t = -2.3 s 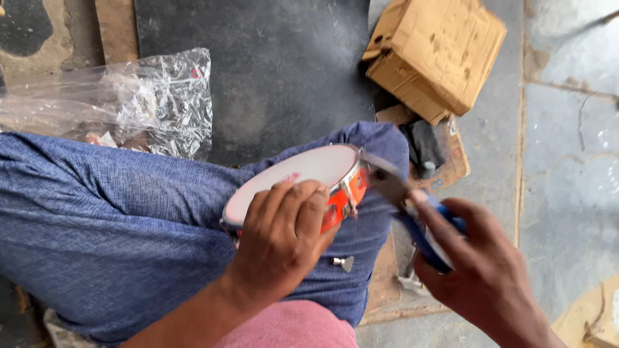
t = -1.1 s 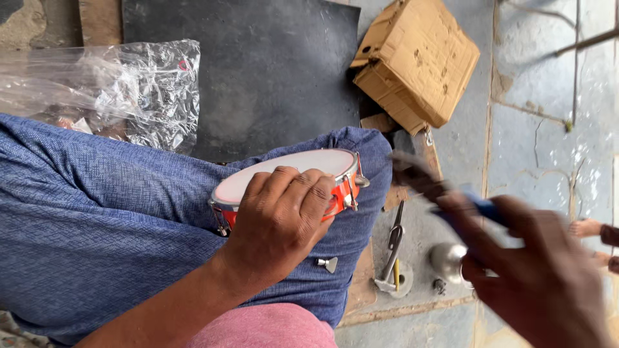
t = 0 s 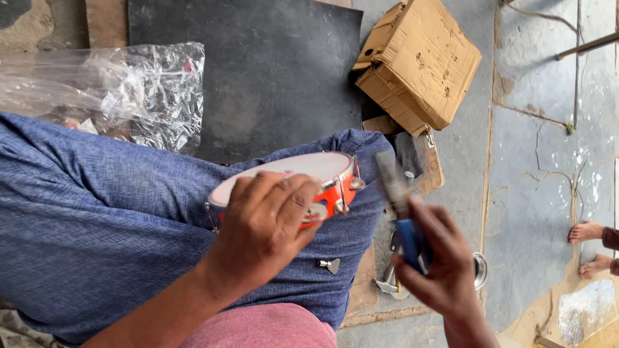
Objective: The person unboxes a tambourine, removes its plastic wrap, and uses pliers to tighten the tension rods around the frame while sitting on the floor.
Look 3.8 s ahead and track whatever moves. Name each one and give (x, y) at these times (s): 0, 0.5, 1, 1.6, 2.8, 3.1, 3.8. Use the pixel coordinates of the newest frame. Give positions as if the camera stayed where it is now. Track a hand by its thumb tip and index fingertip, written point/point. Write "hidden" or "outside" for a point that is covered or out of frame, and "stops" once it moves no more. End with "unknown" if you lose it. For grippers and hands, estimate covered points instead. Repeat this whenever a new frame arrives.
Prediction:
orange tambourine: (282, 191) (288, 189) (314, 188) (316, 191) (328, 183) (331, 191) (330, 195)
blue-handled pliers: (403, 217) (371, 232) (402, 243) (386, 251) (415, 230) stops
small metal tuning key: (330, 265) (330, 265) (330, 265) (330, 265) (336, 281) (335, 273) (339, 217)
left hand: (318, 224)/(318, 185) (309, 216)/(305, 173) (312, 220)/(314, 172) (313, 218)/(319, 175) (317, 208)/(318, 158) (323, 220)/(322, 175) (325, 224)/(320, 177)
right hand: (393, 260)/(399, 202) (374, 274)/(373, 216) (383, 295)/(370, 242) (376, 308)/(359, 242) (340, 285)/(345, 273) (341, 278)/(342, 263) (347, 225)/(365, 220)

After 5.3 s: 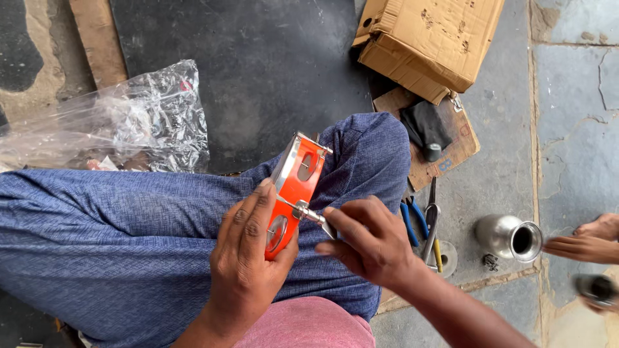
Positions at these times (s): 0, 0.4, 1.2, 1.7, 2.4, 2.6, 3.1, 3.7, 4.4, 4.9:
orange tambourine: (291, 196) (294, 199) (301, 219) (312, 209) (316, 206) (320, 203) (314, 202) (310, 202) (312, 200) (308, 205)
small metal tuning key: (322, 222) (324, 227) (371, 180) (378, 197) (349, 228) (345, 226) (338, 222) (346, 223) (346, 223) (327, 250)
left hand: (295, 228)/(266, 188) (293, 228)/(272, 192) (292, 275)/(269, 255) (328, 246)/(319, 187) (321, 236)/(318, 187) (320, 237)/(311, 186) (321, 232)/(305, 192) (319, 233)/(304, 190) (317, 234)/(297, 189) (307, 248)/(281, 217)
right hand: (332, 237)/(331, 218) (335, 209)/(338, 243) (383, 192)/(375, 195) (384, 208)/(375, 209) (361, 239)/(376, 229) (354, 230)/(370, 229) (346, 229)/(354, 215) (336, 244)/(363, 202) (341, 251)/(360, 207) (347, 235)/(345, 262)

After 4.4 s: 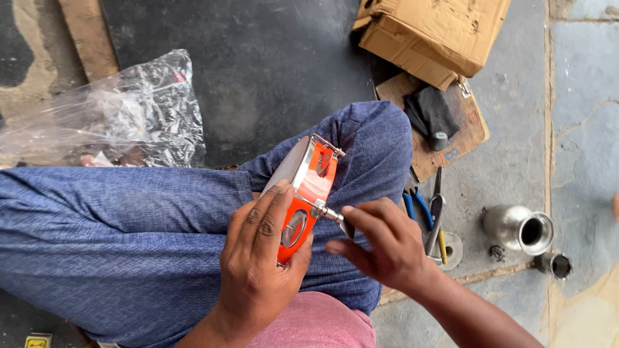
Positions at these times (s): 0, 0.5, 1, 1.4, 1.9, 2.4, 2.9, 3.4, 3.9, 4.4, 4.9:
orange tambourine: (300, 199) (296, 204) (293, 208) (300, 203) (291, 203) (304, 208) (293, 209) (272, 207) stops
blue-handled pliers: (415, 200) (415, 200) (415, 200) (415, 200) (415, 200) (414, 199) (414, 196) (398, 245) (398, 226) (397, 258) (388, 225)
small metal tuning key: (339, 219) (321, 247) (288, 279) (287, 283) (329, 280) stops
left hand: (307, 234)/(282, 188) (296, 248)/(266, 219) (295, 222)/(283, 162) (289, 242)/(266, 191) (287, 227)/(266, 176) (300, 238)/(283, 186) (316, 242)/(294, 184) (322, 221)/(307, 160) (315, 218)/(304, 166) stops
right hand: (332, 251)/(351, 205) (339, 233)/(338, 260) (296, 276)/(299, 300) (287, 295)/(295, 304) (346, 285)/(365, 276) (419, 211)/(423, 196) (409, 215)/(424, 192) (396, 261)/(402, 234) (404, 258)/(399, 221) (392, 266)/(394, 243) (397, 259)/(390, 223)

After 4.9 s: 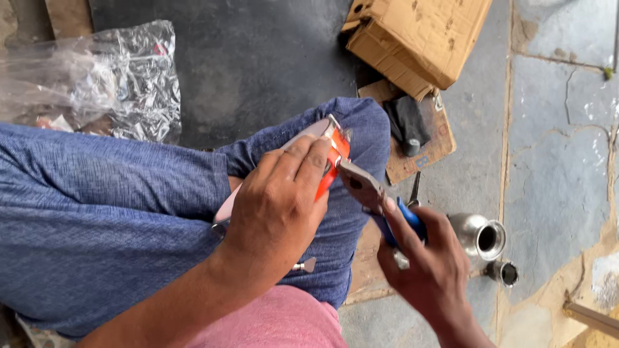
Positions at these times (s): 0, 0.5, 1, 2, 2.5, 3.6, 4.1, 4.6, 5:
orange tambourine: (284, 178) (290, 184) (297, 187) (300, 197) (291, 191) (291, 197) (288, 195) (291, 193) (289, 174)
blue-handled pliers: (386, 209) (420, 213) (376, 232) (389, 222) stops
small metal tuning key: (305, 265) (305, 265) (305, 265) (323, 226) (322, 222) (323, 243) (321, 233) (325, 231) (321, 191)
left hand: (325, 187)/(324, 137) (302, 200)/(301, 151) (284, 216)/(289, 148) (298, 240)/(278, 184) (297, 241)/(270, 182) (295, 243)/(276, 194) (290, 245)/(269, 189) (293, 243)/(270, 187) (290, 216)/(269, 152)
right hand: (390, 242)/(390, 206) (389, 245)/(441, 199) (374, 231)/(394, 209) (336, 233)/(348, 221) (320, 228)/(337, 212) (331, 234)/(321, 235) (317, 240)/(333, 221) (338, 241)/(334, 227) (315, 203)/(337, 187)

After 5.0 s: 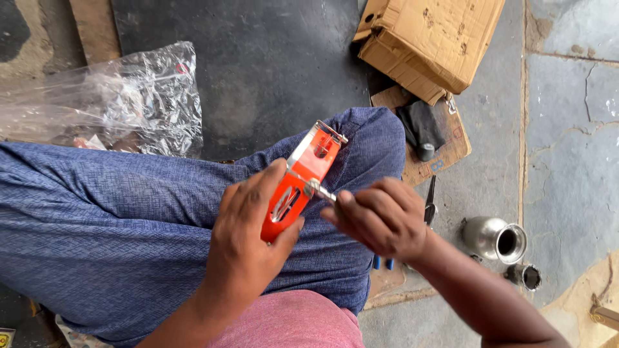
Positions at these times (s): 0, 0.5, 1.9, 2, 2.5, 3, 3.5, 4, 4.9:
orange tambourine: (298, 184) (296, 187) (320, 199) (321, 199) (317, 194) (308, 190) stops
small metal tuning key: (331, 198) (328, 218) (354, 234) (353, 224) (349, 210) (338, 209) (346, 208) (336, 199) (338, 204)
left hand: (301, 223)/(278, 164) (295, 229)/(269, 175) (321, 232)/(310, 171) (321, 233)/(310, 172) (320, 227)/(303, 173) (316, 218)/(300, 173) (314, 217)/(295, 168) (313, 213)/(292, 168) (307, 217)/(291, 171)
right hand: (324, 210)/(343, 194) (342, 224)/(352, 237) (350, 247)/(351, 241) (353, 234)/(357, 224) (344, 214)/(354, 200) (345, 215)/(350, 221) (332, 236)/(352, 192) (333, 213)/(345, 203) (348, 200)/(350, 213)

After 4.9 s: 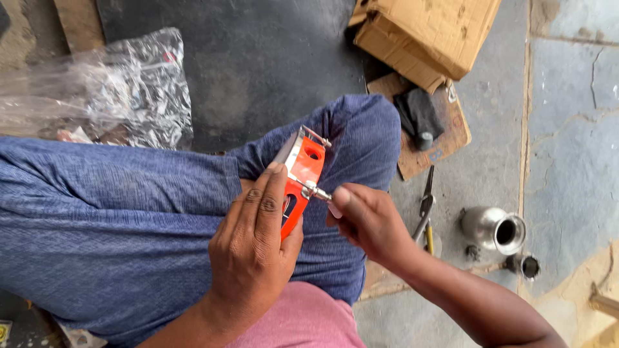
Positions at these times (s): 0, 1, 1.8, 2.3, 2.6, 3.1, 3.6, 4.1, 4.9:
orange tambourine: (293, 187) (273, 184) (293, 190) (294, 194) (293, 195) (297, 197) (292, 191) (269, 179) (290, 191)
small metal tuning key: (328, 199) (330, 223) (331, 207) (334, 218) (331, 216) (334, 222) (301, 257) (290, 289) (327, 201)
left hand: (296, 213)/(276, 166) (298, 180)/(270, 93) (306, 222)/(276, 163) (299, 226)/(275, 175) (298, 226)/(276, 176) (296, 229)/(276, 178) (285, 248)/(243, 218) (286, 208)/(251, 144) (304, 221)/(271, 157)
right hand: (339, 194)/(342, 208) (338, 229)/(336, 225) (334, 212)/(341, 198) (351, 217)/(337, 220) (323, 240)/(340, 211) (323, 241)/(343, 205) (313, 266)/(319, 268) (302, 298)/(310, 290) (327, 210)/(334, 194)

